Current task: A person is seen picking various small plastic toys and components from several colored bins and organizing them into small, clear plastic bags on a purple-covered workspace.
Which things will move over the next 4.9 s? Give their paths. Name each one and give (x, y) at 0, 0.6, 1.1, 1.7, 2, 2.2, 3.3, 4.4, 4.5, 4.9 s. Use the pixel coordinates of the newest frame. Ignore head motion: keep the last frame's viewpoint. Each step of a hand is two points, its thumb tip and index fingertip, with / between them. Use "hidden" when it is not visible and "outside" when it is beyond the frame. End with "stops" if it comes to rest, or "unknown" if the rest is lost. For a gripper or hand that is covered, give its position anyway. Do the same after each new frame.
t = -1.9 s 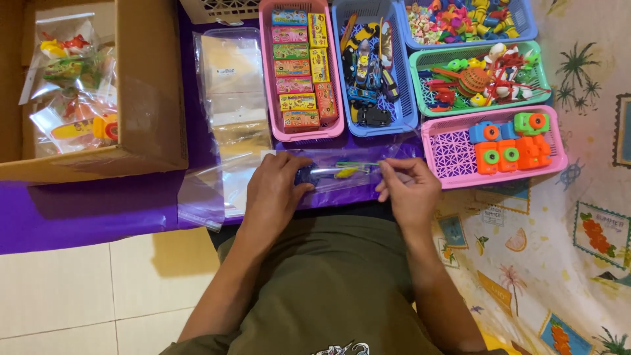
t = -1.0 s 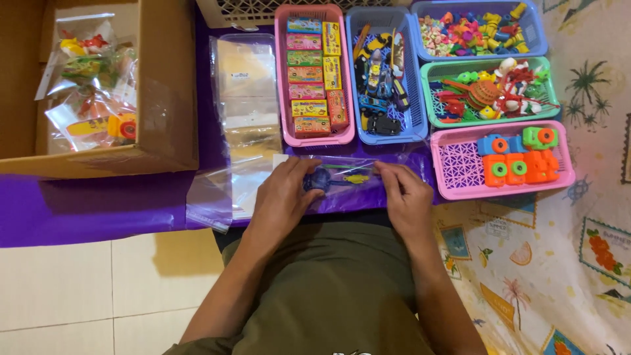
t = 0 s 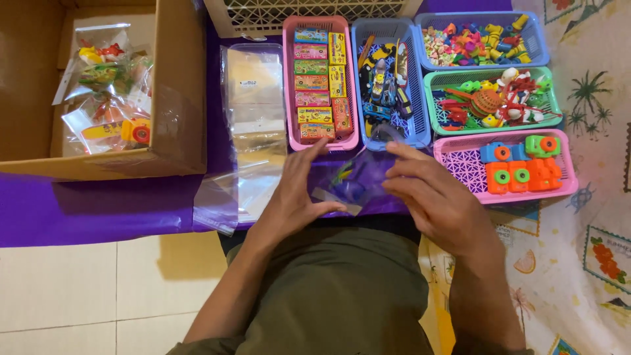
clear bag with blue and yellow-green toys: (353, 180) (358, 186) (351, 193) (350, 196) (348, 203) (349, 204) (339, 207) (342, 212) (341, 213) (339, 218)
left hand: (347, 213)/(327, 137) (351, 213)/(344, 169) (335, 181)/(343, 175) (333, 182)/(340, 177) (336, 184)/(340, 171) (342, 188)/(344, 180) (341, 189)/(336, 183) (336, 181)/(344, 173) (333, 179)/(340, 172) (334, 184)/(339, 172)
right hand: (388, 186)/(382, 183) (366, 197)/(376, 182) (378, 180)/(377, 186) (378, 183)/(378, 186) (381, 182)/(379, 186) (376, 186)/(376, 188) (358, 195)/(359, 193) (370, 185)/(366, 187) stops

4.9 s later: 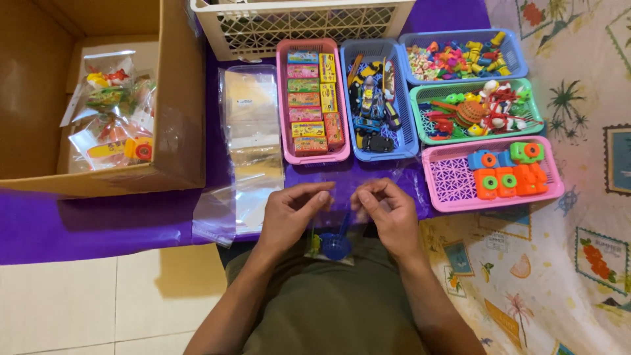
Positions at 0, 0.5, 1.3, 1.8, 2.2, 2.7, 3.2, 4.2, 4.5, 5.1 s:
clear bag with blue and yellow-green toys: (333, 227) (332, 227) (329, 239) (330, 241) (331, 240) (325, 230) (321, 218) (325, 218) (326, 218) (324, 213)
thin clear peel-off strip: hidden hidden hidden hidden (334, 200) (335, 187) (417, 177) (422, 174) hidden hidden
left hand: (327, 194)/(332, 182) (319, 187)/(322, 181) (325, 200)/(331, 187) (328, 205)/(335, 189) (330, 204)/(336, 191) (316, 200)/(320, 186) (300, 185)/(301, 171) (311, 185)/(311, 169) (313, 185)/(313, 169) (307, 182)/(306, 169)
right hand: (361, 192)/(360, 195) (355, 192)/(353, 195) (333, 200)/(331, 195) (333, 194)/(332, 193) (338, 191)/(336, 192) (350, 180)/(350, 180) (430, 156)/(431, 155) (438, 142)/(433, 131) (450, 131)/(447, 125) (349, 181)/(351, 174)

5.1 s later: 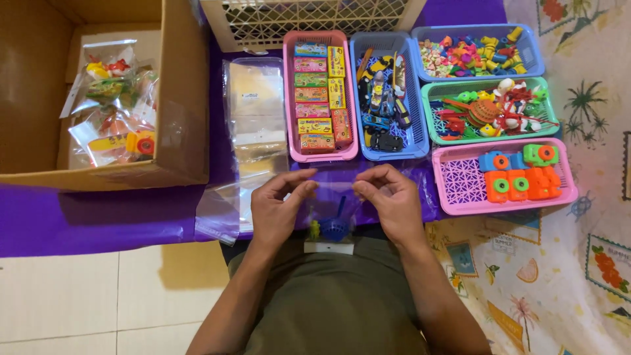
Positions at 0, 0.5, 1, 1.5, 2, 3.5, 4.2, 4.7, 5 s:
left hand: (314, 183)/(313, 170) (319, 184)/(316, 169) (317, 184)/(319, 168) (316, 186)/(324, 177) (309, 182)/(325, 176) (325, 191)/(312, 157) (338, 197)/(335, 189) (329, 196)/(328, 195) (341, 215)/(336, 190)
right hand: (357, 182)/(359, 175) (359, 183)/(357, 175) (360, 180)/(356, 173) (367, 181)/(359, 177) (371, 181)/(361, 181) (354, 193)/(353, 190) (340, 198)/(343, 183) (357, 198)/(359, 183) (355, 203)/(357, 187)

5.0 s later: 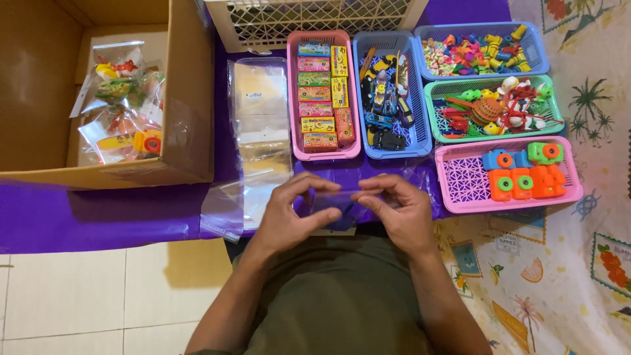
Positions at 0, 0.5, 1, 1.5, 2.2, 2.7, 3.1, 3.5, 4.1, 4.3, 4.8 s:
clear bag with blue and yellow-green toys: (337, 210) (335, 219) (338, 214) (343, 216) (345, 212) (353, 210) (332, 202) (328, 189) (209, 124) (131, 83) (102, 128)
left hand: (344, 211)/(339, 187) (341, 207)/(339, 200) (335, 203)/(333, 199) (340, 197)/(343, 192) (331, 198)/(321, 166) (356, 229)/(351, 192) (336, 205)/(330, 182) (318, 206)/(313, 189) (215, 190)/(214, 187) (131, 178)/(117, 171) (110, 154)/(120, 164)
right hand: (357, 200)/(359, 185) (353, 207)/(353, 194) (361, 208)/(369, 171) (357, 200)/(358, 187) (364, 191)/(367, 179) (381, 179)/(384, 168) (345, 214)/(347, 194) (331, 204)/(334, 183) (219, 139)/(218, 101) (118, 82)/(119, 54) (128, 133)/(108, 136)

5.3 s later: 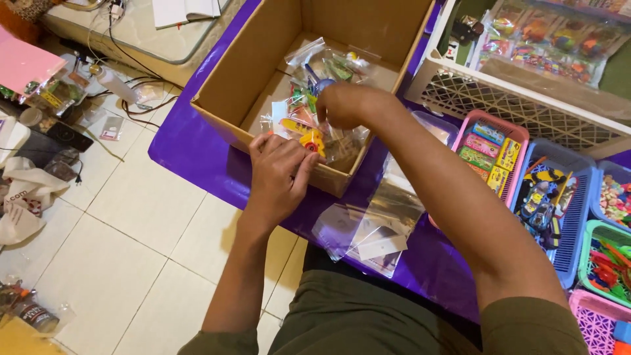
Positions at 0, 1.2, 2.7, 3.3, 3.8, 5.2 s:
left hand: (316, 152)/(317, 163) (443, 274)/(448, 274) (391, 240)/(391, 225) (393, 240)/(395, 226) (400, 238)/(408, 229) (398, 198)/(400, 187)
right hand: (331, 123)/(321, 125) (490, 291)/(468, 278) (473, 293)/(462, 292) (474, 291)/(465, 287) (482, 264)/(479, 257) (409, 176)/(417, 157)

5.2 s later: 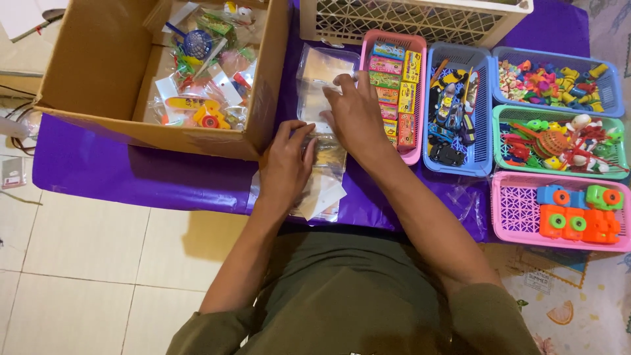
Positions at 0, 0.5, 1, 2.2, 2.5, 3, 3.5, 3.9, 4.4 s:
empty clear plastic bag: (320, 89) (327, 97) (336, 90) (396, 186) (395, 197) (394, 193) (399, 198) (399, 202) (396, 195)
left hand: (315, 138)/(314, 127) (317, 122)/(303, 75) (322, 105)/(318, 68) (382, 185)/(377, 153) (387, 184)/(385, 174) (388, 191)/(384, 182) (396, 195)/(391, 184) (391, 193)/(390, 175) (381, 206)/(388, 192)
right hand: (325, 114)/(326, 93) (329, 109)/(341, 105) (359, 97)/(364, 100) (440, 181)/(438, 176) (430, 197)/(433, 179) (427, 196)/(429, 191) (419, 201)/(424, 187) (424, 199)/(430, 188) (416, 197)/(425, 185)

